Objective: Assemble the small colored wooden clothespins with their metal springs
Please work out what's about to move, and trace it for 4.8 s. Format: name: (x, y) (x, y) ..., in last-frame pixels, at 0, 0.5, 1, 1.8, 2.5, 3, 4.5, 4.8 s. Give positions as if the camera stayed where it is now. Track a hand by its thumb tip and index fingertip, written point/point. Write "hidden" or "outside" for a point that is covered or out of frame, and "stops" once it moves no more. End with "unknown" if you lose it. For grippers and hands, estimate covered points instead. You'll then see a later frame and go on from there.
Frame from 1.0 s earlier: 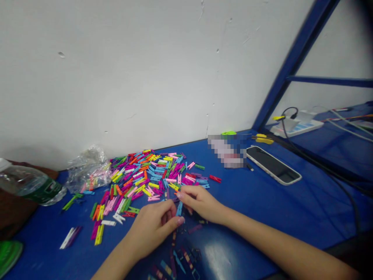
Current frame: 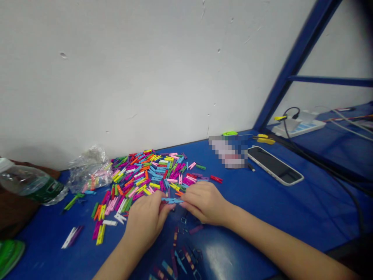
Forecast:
light blue clothespin: (173, 201) (172, 204) (171, 202) (173, 206) (170, 201) (176, 209) (175, 198) (176, 199)
left hand: (171, 204)/(165, 201) (170, 204)/(165, 204) (170, 203)/(168, 199) (170, 205)/(169, 205) (171, 202)/(169, 202) (177, 203)/(179, 217) (172, 197)/(174, 213) (173, 197)/(174, 213)
right hand: (182, 206)/(185, 204) (180, 209)/(186, 209) (180, 209)/(185, 208) (181, 212)/(188, 215) (181, 205)/(184, 208) (180, 196)/(188, 208) (181, 192)/(186, 207) (182, 193)/(186, 206)

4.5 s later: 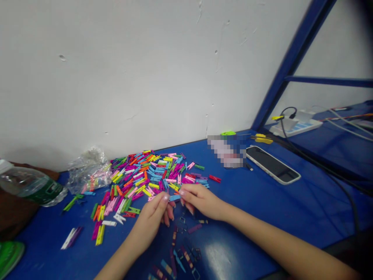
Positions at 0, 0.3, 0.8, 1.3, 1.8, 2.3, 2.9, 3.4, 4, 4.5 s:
light blue clothespin: (174, 198) (175, 198) (176, 201) (175, 202) (175, 202) (176, 204) (173, 204) (172, 203) (176, 205) (179, 210)
left hand: (171, 197)/(173, 212) (171, 197)/(173, 213) (172, 201)/(171, 217) (172, 200)/(171, 214) (172, 201)/(172, 213) (173, 202)/(173, 214) (175, 208)/(171, 207) (174, 208)/(174, 195) (172, 208)/(177, 198) (175, 211)/(179, 203)
right hand: (180, 192)/(184, 207) (181, 192)/(185, 206) (181, 194)/(184, 208) (179, 195)/(184, 209) (179, 196)/(184, 209) (178, 195)/(185, 209) (178, 196)/(184, 212) (177, 198)/(183, 211) (180, 201)/(174, 209) (186, 205)/(169, 216)

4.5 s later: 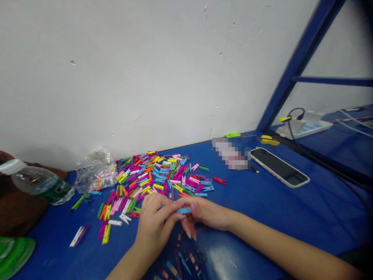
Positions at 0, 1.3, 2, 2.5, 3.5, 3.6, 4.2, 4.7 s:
light blue clothespin: (184, 211) (186, 214) (189, 214) (187, 214) (186, 218) (186, 218) (185, 201) (182, 203)
left hand: (180, 212)/(184, 204) (186, 211)/(187, 230) (196, 223)/(193, 235) (193, 218)/(191, 228) (186, 207)/(183, 226) (184, 207)/(183, 225) (182, 214)/(179, 200) (178, 209)/(179, 204)
right hand: (192, 206)/(174, 217) (183, 242)/(182, 203) (186, 252)/(189, 209) (182, 246)/(188, 212) (177, 238)/(186, 212) (177, 237)/(186, 212) (190, 201)/(178, 213) (189, 196)/(186, 223)

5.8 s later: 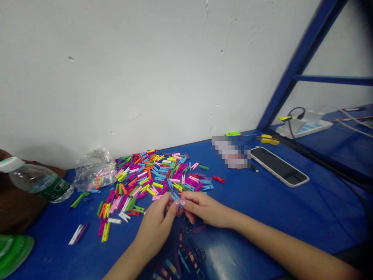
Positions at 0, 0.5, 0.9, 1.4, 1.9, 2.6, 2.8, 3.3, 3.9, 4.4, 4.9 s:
light blue clothespin: (175, 198) (176, 203) (178, 207) (180, 213) (183, 211) (188, 221) (188, 222) (188, 221) (184, 210) (184, 203) (185, 206)
left hand: (178, 202)/(176, 212) (178, 203)/(177, 220) (180, 204)/(179, 218) (181, 204)/(185, 217) (183, 206)/(185, 226) (189, 215)/(189, 234) (189, 214)/(187, 234) (189, 214)/(186, 234) (182, 204)/(181, 220) (185, 208)/(188, 207) (185, 211)/(187, 211)
right hand: (180, 203)/(185, 214) (180, 210)/(186, 216) (181, 218)/(185, 220) (181, 229)/(173, 197) (181, 234)/(177, 202) (182, 245)/(190, 217) (181, 244)/(190, 217) (182, 238)/(191, 216) (184, 201)/(194, 209) (185, 196)/(195, 206) (185, 196)/(193, 209)

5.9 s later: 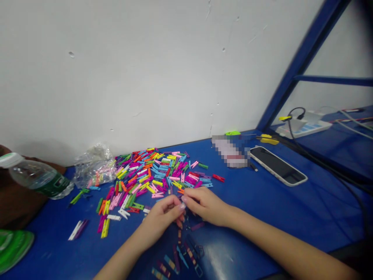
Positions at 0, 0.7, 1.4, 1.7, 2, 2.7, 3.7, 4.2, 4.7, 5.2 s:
light blue clothespin: (182, 204) (182, 204) (183, 206) (183, 200) (172, 192) hidden hidden hidden hidden hidden
left hand: (186, 205)/(183, 214) (185, 204)/(182, 213) (186, 207)/(185, 215) (183, 204)/(181, 210) (173, 194)/(171, 199) (164, 187)/(159, 172) (158, 183)/(153, 170) (185, 214)/(185, 209) (202, 273)/(204, 264) (199, 268)/(204, 249)
right hand: (182, 199)/(191, 209) (182, 200)/(188, 212) (183, 199)/(190, 212) (184, 195)/(191, 207) (191, 180)/(194, 185) (185, 194)/(188, 197) (183, 259)/(180, 248) (184, 206)/(184, 202) (185, 196)/(185, 194) (189, 190)/(187, 189)

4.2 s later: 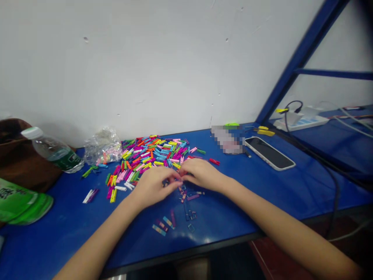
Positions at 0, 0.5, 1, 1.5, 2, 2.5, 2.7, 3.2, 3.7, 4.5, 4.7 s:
small metal spring: (191, 227) (191, 227) (191, 227) (191, 227) (191, 227) (195, 224) (197, 225) (181, 178) (173, 172) (175, 174) (176, 175)
left hand: (181, 184)/(181, 181) (192, 226)/(194, 221) (190, 222)/(195, 210) (173, 198)/(181, 174) (193, 225)/(199, 215) (196, 224)/(202, 220) (199, 225)/(199, 222) (179, 179)/(181, 180) (172, 173)/(171, 166) (175, 176)/(174, 170) (174, 177)/(174, 173)
right hand: (181, 180)/(181, 178) (182, 172)/(182, 172) (185, 168)/(184, 168) (190, 164)/(186, 164) (188, 166)/(186, 165) (187, 168)/(185, 167) (186, 168)/(185, 168) (188, 164)/(182, 152) (184, 170)/(179, 166) (182, 174)/(178, 173) (182, 174)/(178, 168)

